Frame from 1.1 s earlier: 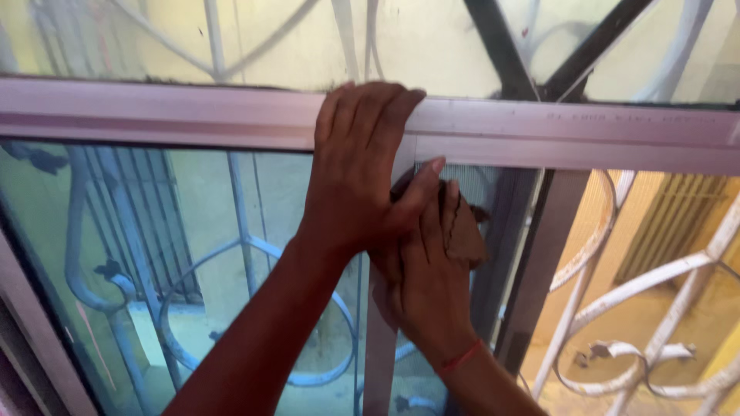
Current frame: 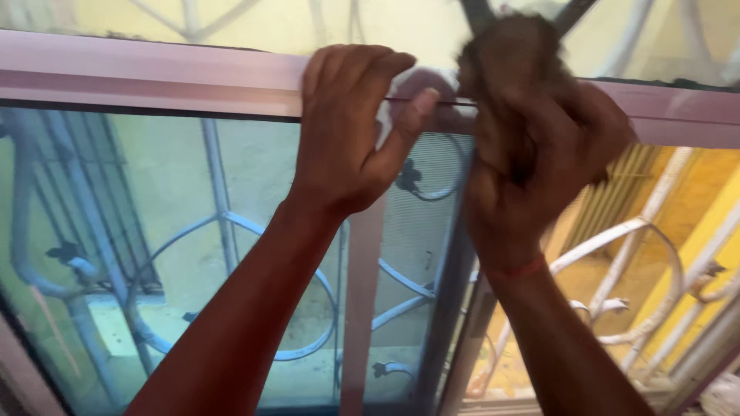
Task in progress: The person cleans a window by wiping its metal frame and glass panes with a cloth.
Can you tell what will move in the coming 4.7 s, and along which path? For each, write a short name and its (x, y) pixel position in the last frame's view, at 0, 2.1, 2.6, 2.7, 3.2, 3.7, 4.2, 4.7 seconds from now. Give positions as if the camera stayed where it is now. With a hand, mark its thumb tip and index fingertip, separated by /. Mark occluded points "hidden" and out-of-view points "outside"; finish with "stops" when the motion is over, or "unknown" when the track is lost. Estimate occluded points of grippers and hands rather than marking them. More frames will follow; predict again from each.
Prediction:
brown cleaning cloth: (511, 72) outside outside outside outside (711, 354) (641, 403) (687, 364)
right hand: (490, 128)/(509, 108) outside outside outside outside (732, 341)/outside (671, 389)/(670, 388) (728, 350)/(721, 349)

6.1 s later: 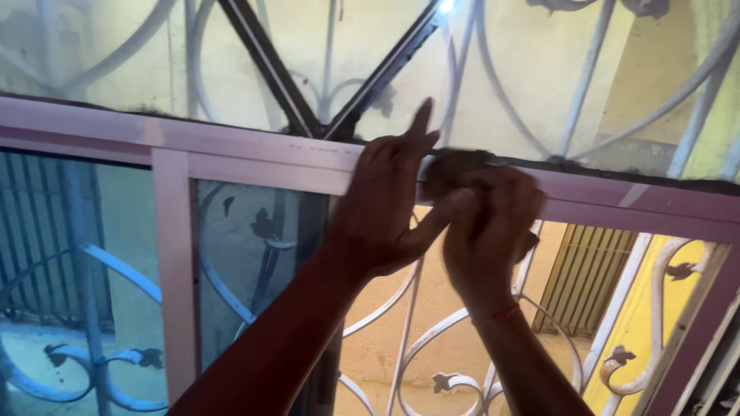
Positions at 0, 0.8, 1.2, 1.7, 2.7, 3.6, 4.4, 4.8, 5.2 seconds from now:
brown cleaning cloth: (458, 173) (298, 211) (260, 239) (255, 284) (293, 224) (244, 206) (347, 194) (460, 202) (597, 217)
left hand: (458, 191)/(423, 102) (205, 239)/(206, 154) (215, 257)/(218, 177) (240, 263)/(236, 192) (206, 259)/(216, 193) (214, 217)/(217, 188) (194, 166)/(197, 166) (219, 162)/(206, 169) (205, 157)/(201, 167)
right hand: (476, 191)/(477, 184) (287, 227)/(309, 207) (219, 246)/(252, 219) (195, 286)/(225, 253) (288, 230)/(297, 215) (236, 233)/(230, 190) (354, 221)/(349, 175) (460, 222)/(461, 183) (599, 243)/(604, 204)

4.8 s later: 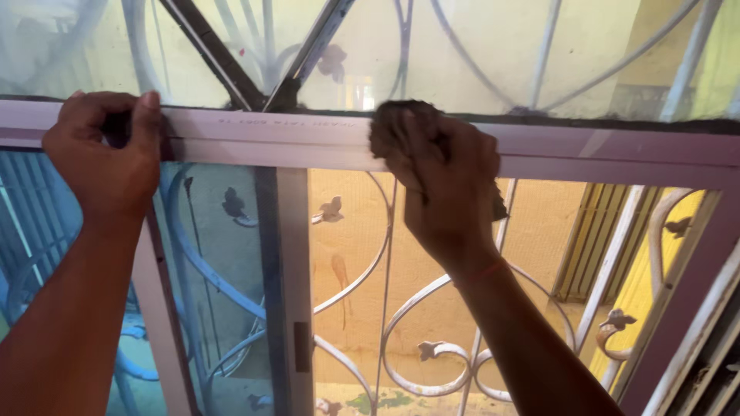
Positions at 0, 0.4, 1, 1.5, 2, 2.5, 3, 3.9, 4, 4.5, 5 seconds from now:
brown cleaning cloth: (405, 136) (559, 146) (517, 144) (284, 159) (217, 149) (210, 207) (203, 226) (227, 210) (224, 213) (216, 185) (205, 164)
left hand: (152, 108)/(141, 117) (139, 103)/(140, 115) (144, 95)/(134, 119) (162, 125)/(153, 122) (175, 153)/(189, 118) (185, 154)/(179, 150) (178, 168)/(169, 167) (201, 156)/(197, 153) (198, 155)/(191, 153) (189, 160)/(187, 144) (186, 167)/(188, 136)
right hand: (407, 159)/(402, 114) (561, 175)/(566, 130) (513, 164)/(532, 112) (270, 169)/(290, 129) (181, 179)/(198, 150) (181, 271)/(184, 222) (166, 297)/(169, 251) (160, 282)/(165, 236) (161, 281)/(166, 233) (214, 245)/(197, 198) (237, 174)/(200, 143)

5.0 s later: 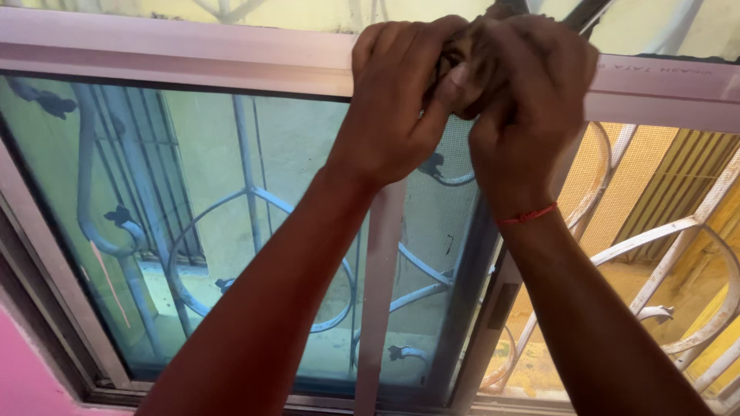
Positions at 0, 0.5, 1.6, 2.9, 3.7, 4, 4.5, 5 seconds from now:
brown cleaning cloth: (480, 64) (458, 92) (421, 254) (410, 107) (582, 25) (686, 12) outside outside
left hand: (460, 67)/(459, 23) (459, 123)/(462, 43) (390, 326)/(367, 273) (369, 171)/(379, 152) (510, 104)/(524, 65) (604, 95)/(619, 62) (710, 64)/outside outside
right hand: (511, 77)/(493, 29) (458, 116)/(469, 83) (415, 272)/(401, 250) (413, 163)/(392, 135) (540, 108)/(537, 54) (598, 105)/(636, 50) (692, 77)/outside outside

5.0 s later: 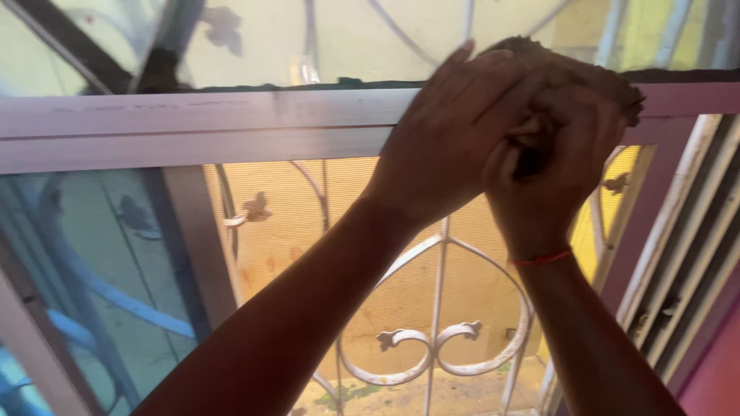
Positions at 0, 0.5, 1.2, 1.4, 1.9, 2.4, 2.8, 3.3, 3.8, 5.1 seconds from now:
brown cleaning cloth: (557, 79) (633, 111) (653, 128) (655, 212) (610, 299) (675, 196) (559, 60) (393, 104) (140, 139) outside
left hand: (516, 119)/(529, 74) (610, 121)/(622, 99) (641, 176)/(647, 157) (636, 252)/(649, 240) (585, 336)/(585, 332) (641, 237)/(689, 213) (494, 100)/(509, 67) (324, 155)/(338, 131) (57, 192)/(66, 123) outside
right hand: (527, 142)/(531, 107) (590, 126)/(625, 112) (606, 171)/(643, 161) (609, 233)/(639, 243) (584, 316)/(602, 314) (634, 232)/(661, 225) (490, 115)/(513, 42) (343, 186)/(367, 97) (64, 197)/(70, 105) outside

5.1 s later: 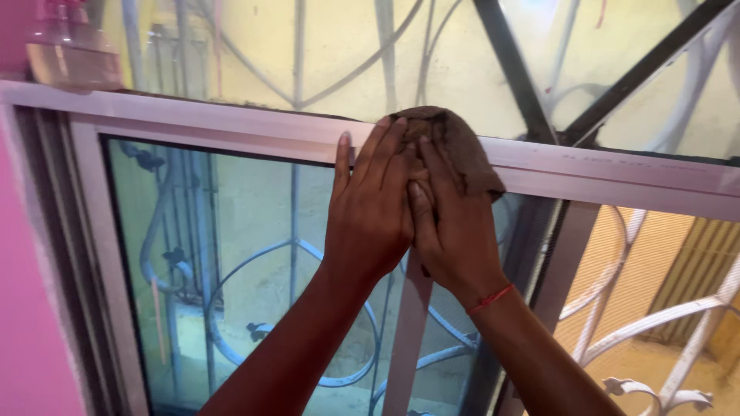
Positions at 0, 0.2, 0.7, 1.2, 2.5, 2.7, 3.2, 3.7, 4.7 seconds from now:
brown cleaning cloth: (446, 148) (448, 156) (408, 161) (342, 287) outside outside outside outside (401, 287)
left hand: (405, 178)/(409, 152) (402, 181)/(410, 161) (376, 197)/(382, 151) (322, 319)/(326, 292) outside outside outside outside (366, 262)/(366, 249)
right hand: (418, 187)/(423, 136) (412, 190)/(424, 137) (377, 208)/(389, 149) (326, 320)/(308, 278) outside outside outside outside (373, 315)/(375, 270)

